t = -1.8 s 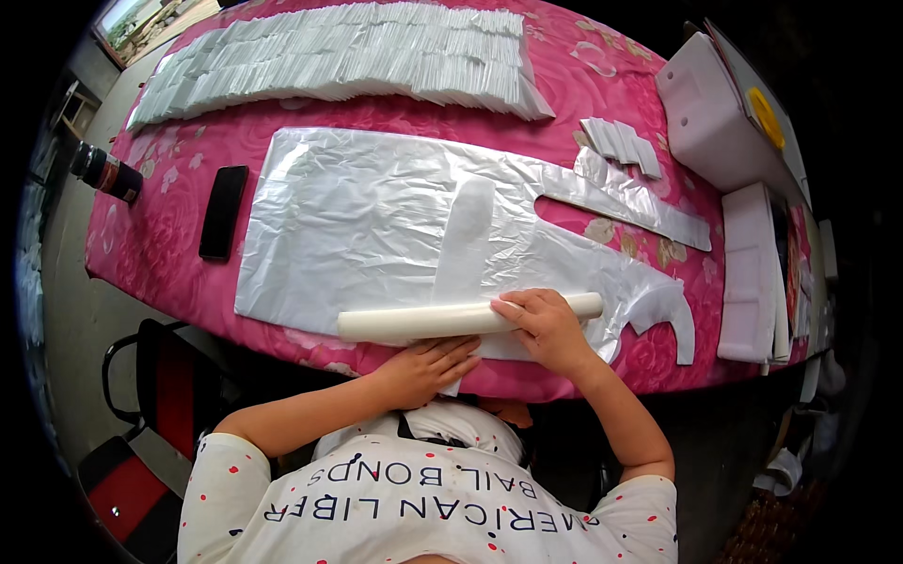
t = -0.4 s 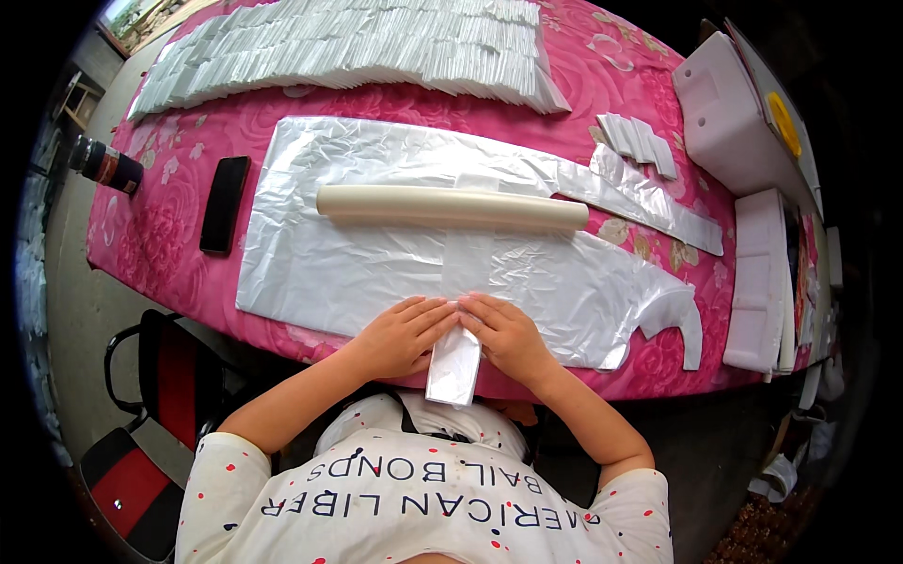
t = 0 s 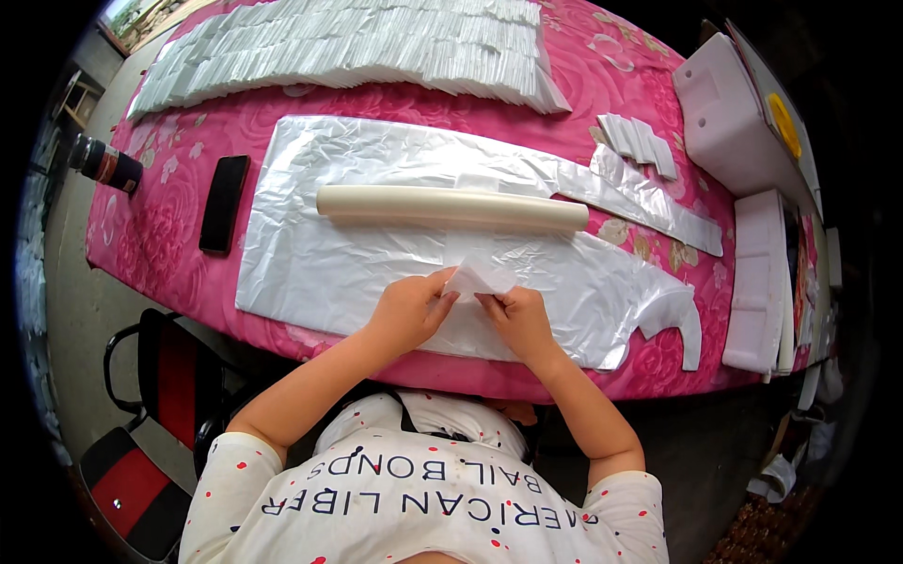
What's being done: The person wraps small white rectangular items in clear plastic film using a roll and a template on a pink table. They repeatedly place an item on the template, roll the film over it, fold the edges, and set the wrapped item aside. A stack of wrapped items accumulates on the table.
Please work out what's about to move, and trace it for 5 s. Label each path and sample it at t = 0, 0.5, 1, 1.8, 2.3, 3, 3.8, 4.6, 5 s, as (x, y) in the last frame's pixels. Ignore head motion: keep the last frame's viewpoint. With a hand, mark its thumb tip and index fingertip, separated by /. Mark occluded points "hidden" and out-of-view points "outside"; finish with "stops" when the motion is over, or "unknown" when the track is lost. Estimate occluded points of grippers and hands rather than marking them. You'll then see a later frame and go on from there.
thin translucent plastic bag: (471, 268) (467, 250) (472, 250) (467, 286) (459, 301) (453, 281) (459, 282) (353, 376) (556, 246)
left hand: (447, 302)/(456, 275) (469, 331)/(463, 272) (465, 332)/(461, 274) (443, 341)/(466, 320) (435, 341)/(454, 319) (438, 298)/(417, 244) (472, 323)/(452, 253) (370, 386)/(372, 381) (406, 369)/(413, 343)
right hand: (481, 297)/(478, 292) (474, 278)/(481, 291) (482, 294)/(498, 262) (484, 314)/(470, 303) (483, 328)/(472, 316) (469, 288)/(477, 297) (492, 309)/(503, 301) (349, 388)/(334, 350) (576, 252)/(581, 244)

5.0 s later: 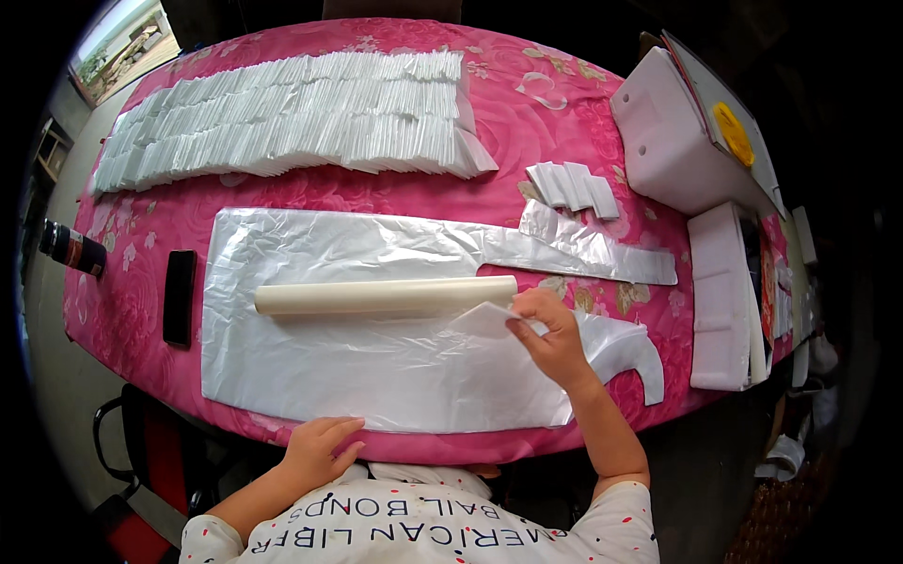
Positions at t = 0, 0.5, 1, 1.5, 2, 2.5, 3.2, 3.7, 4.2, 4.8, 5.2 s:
white rolling tube: (385, 296) (385, 296) (371, 321) (422, 342) (465, 352) stops
thin translucent plastic bag: (487, 321) (614, 199) stops
thin translucent plastic bag: (370, 324) (370, 324) (370, 324) (370, 324) (370, 324) (370, 324) (370, 324) (407, 319) (405, 312) (406, 316) (407, 320)
left hand: (360, 446)/(362, 424) (362, 432)/(368, 410) (404, 401)/(398, 352) (455, 416)/(458, 361) (482, 423)/(486, 356) (480, 430)/(487, 368) (480, 432)/(489, 367) (483, 431)/(492, 369) (430, 397)/(427, 378) (433, 398)/(431, 401) (423, 400)/(415, 402)
right hand: (508, 324)/(512, 316) (610, 195)/(629, 187) (457, 385)/(456, 345) (585, 346)/(606, 316) (496, 381)/(504, 346) (641, 354)/(650, 339) (639, 359)/(651, 347) (647, 371)/(648, 370) (422, 455)/(413, 432) (420, 429)/(427, 403) (435, 415)/(440, 401)

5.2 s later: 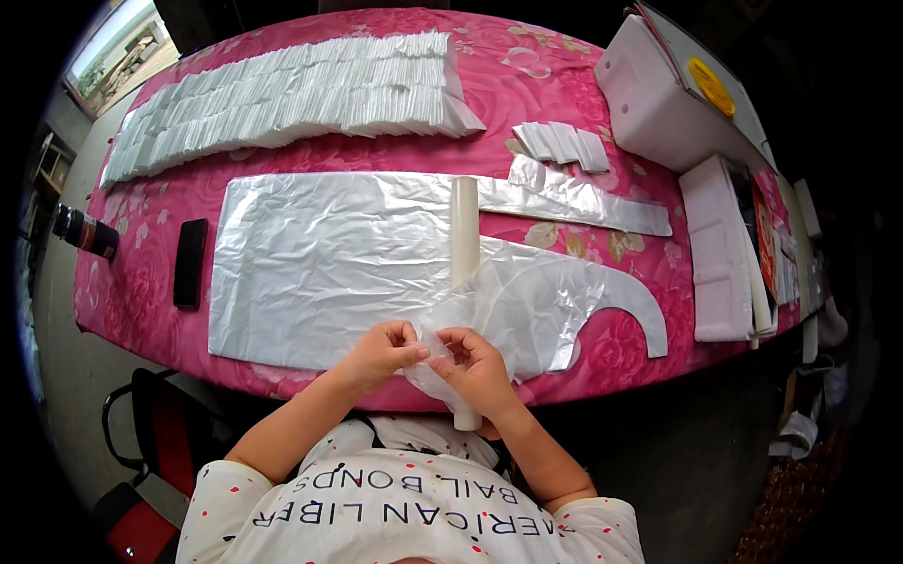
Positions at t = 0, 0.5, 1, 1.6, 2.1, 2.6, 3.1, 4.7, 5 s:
thin translucent plastic bag: (406, 275) (405, 275) (395, 275) (380, 273) (380, 269) (380, 269) (378, 269) (381, 271) (373, 270)
left hand: (421, 343)/(414, 346) (384, 312)/(386, 317) (370, 301)/(375, 307) (255, 279)/(255, 260) (450, 331)/(450, 288) stops
right hand: (432, 354)/(437, 341) (510, 327)/(510, 323) (523, 358)/(531, 359) (457, 401)/(480, 399) (455, 405)/(480, 406) (459, 252)/(474, 262) (606, 189)/(598, 177) (693, 192)/(691, 176) (688, 148)/(681, 129)

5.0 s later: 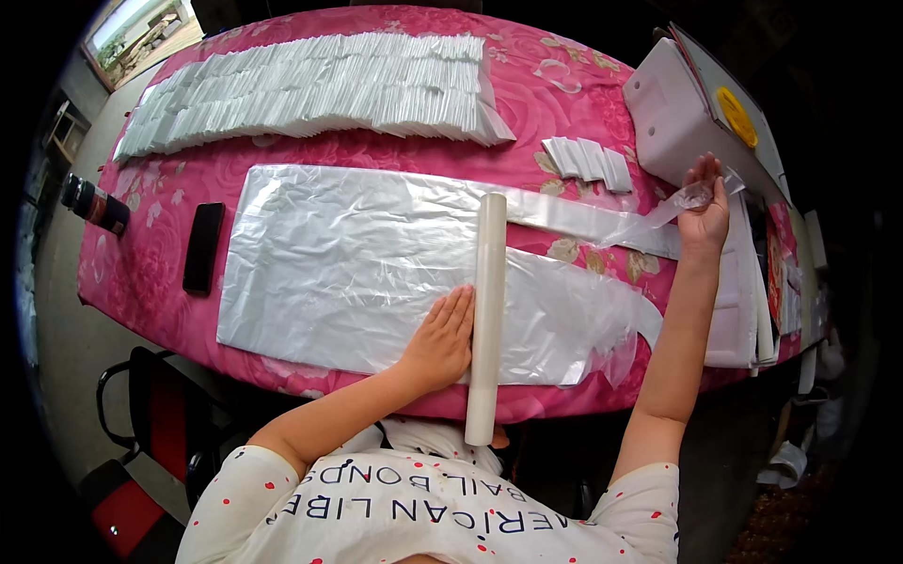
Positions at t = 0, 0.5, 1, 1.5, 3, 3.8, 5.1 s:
white rolling tube: (488, 317) (488, 317) (489, 315) (490, 316) (343, 306) (268, 270) (342, 230)
thin translucent plastic bag: (398, 271) (382, 262) (371, 264) (376, 266) (325, 280) (278, 259) (370, 206)
left hand: (469, 339)/(474, 298) (481, 340)/(483, 301) (457, 259)/(455, 214) (474, 256)/(478, 217) (284, 349)/(289, 327) (276, 387)/(235, 347) (355, 385)/(359, 361)
right hand: (716, 179)/(711, 160) (265, 281)/(264, 266) (467, 340)/(481, 292) (473, 363)/(489, 313) (346, 340)/(325, 306) (251, 278)/(251, 232) (363, 325)/(360, 304)

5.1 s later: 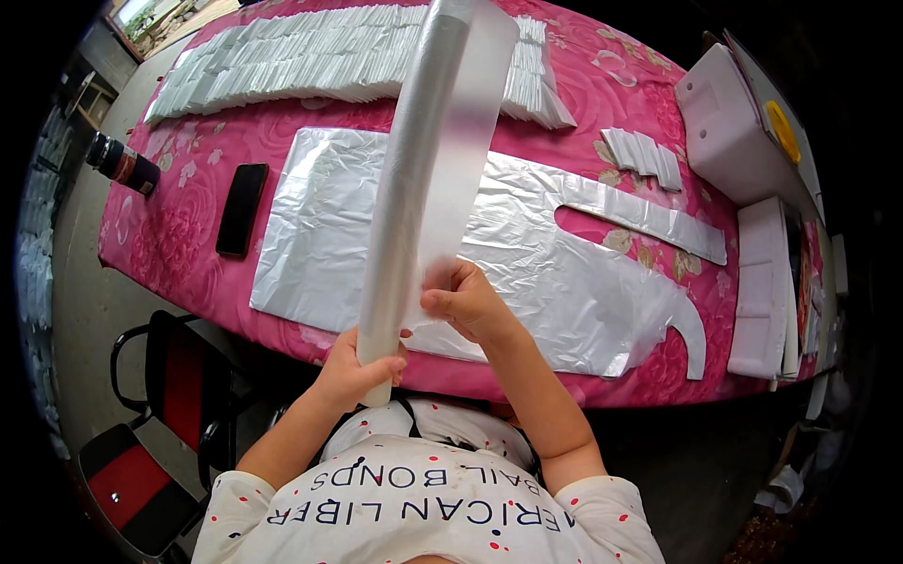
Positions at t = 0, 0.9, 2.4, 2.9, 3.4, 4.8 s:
white rolling tube: (404, 197) (435, 212) (432, 326) (429, 331) (408, 387) (496, 300)
thin translucent plastic bag: (430, 176) (444, 191) (452, 301) (452, 307) (582, 267) (486, 275)
left hand: (404, 363)/(407, 337) (415, 370)/(447, 349) (395, 398)/(391, 387) (391, 401)/(390, 389) (344, 428)/(351, 404) (464, 404)/(485, 351)
right hand: (419, 299)/(415, 277) (445, 309)/(426, 283) (511, 231)/(521, 218) (516, 240)/(519, 245) (652, 219)/(653, 221) (509, 330)/(513, 287)

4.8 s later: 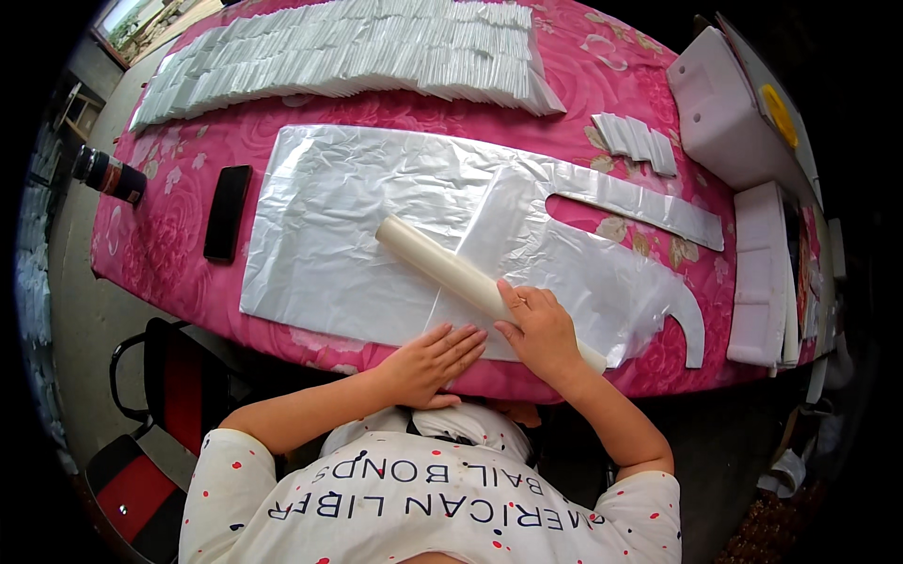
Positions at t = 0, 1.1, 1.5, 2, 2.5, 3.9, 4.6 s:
white rolling tube: (488, 293) (482, 198) stops
thin translucent plastic bag: (477, 268) (473, 281) (470, 290) (473, 294) (477, 267) (471, 266) (475, 302)
left hand: (459, 400)/(479, 345) (458, 385)/(487, 360) (433, 387)/(462, 365) (447, 357)/(468, 333) (455, 304)/(454, 267) (459, 317)/(466, 278) (442, 359)/(469, 338)
right hand: (502, 323)/(505, 280) (501, 215)/(491, 181) (499, 287)/(477, 254) (484, 341)/(471, 323) (485, 296)/(486, 300) (499, 287)/(484, 263) (492, 335)/(482, 321)

